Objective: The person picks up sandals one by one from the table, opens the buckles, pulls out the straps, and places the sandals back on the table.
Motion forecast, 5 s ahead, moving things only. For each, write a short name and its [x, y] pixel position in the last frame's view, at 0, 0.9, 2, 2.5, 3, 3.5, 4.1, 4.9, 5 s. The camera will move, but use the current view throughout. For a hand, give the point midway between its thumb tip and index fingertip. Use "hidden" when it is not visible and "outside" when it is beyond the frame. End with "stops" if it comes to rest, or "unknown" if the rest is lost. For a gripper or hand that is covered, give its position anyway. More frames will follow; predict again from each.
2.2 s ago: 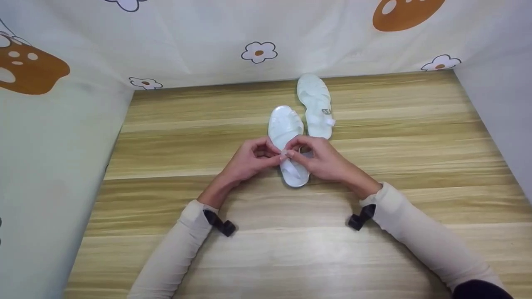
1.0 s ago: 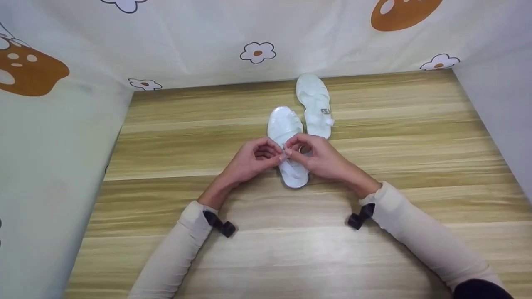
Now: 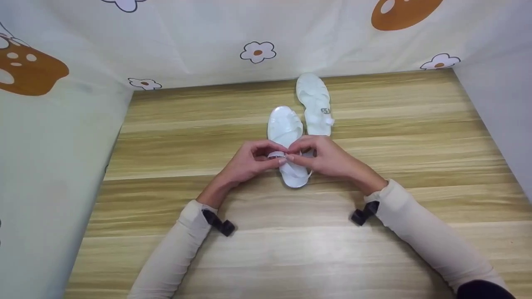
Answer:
left hand: [282, 158] [281, 157] [279, 157] [278, 156] [277, 157] [276, 157] [272, 156] [272, 153] [273, 150]
right hand: [284, 161] [288, 160] [286, 157] [287, 156] [291, 153] [294, 150] [298, 146] [293, 145] [292, 143]

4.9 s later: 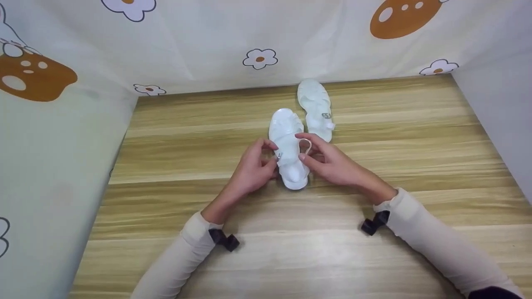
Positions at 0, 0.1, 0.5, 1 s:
white sandal with buckle: [288, 149] [289, 145] [285, 130] [278, 123]
left hand: [274, 157] [275, 154] [272, 140] [268, 129]
right hand: [294, 149] [294, 147] [290, 134] [282, 129]

